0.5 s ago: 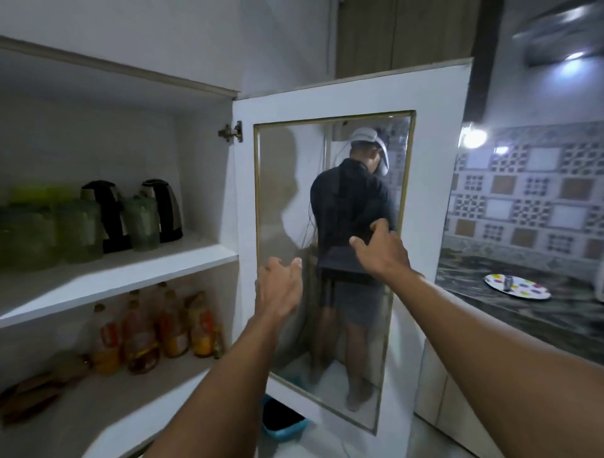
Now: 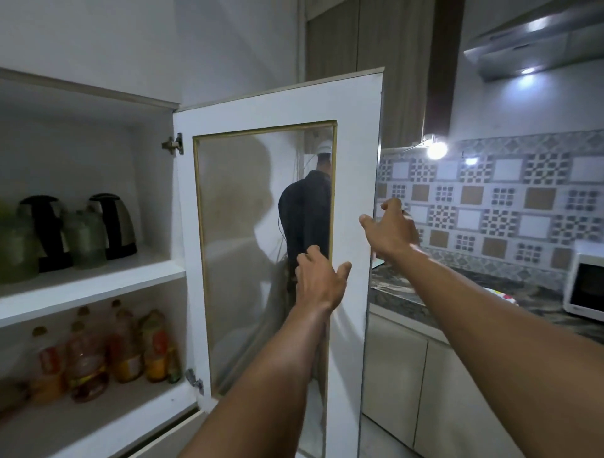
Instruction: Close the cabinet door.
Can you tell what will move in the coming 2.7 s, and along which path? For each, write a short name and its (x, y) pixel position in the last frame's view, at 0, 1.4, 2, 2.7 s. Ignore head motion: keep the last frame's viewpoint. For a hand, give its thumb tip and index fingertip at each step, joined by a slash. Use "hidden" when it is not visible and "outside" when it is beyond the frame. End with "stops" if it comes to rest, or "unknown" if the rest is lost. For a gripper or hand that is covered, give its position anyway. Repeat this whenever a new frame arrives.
wooden cabinet door with glass panel: (269, 269) (144, 308) (90, 268) (89, 256)
left hand: (346, 262)/(316, 248) (121, 346)/(116, 317) outside outside
right hand: (362, 213)/(382, 206) (40, 222)/(79, 205) outside outside

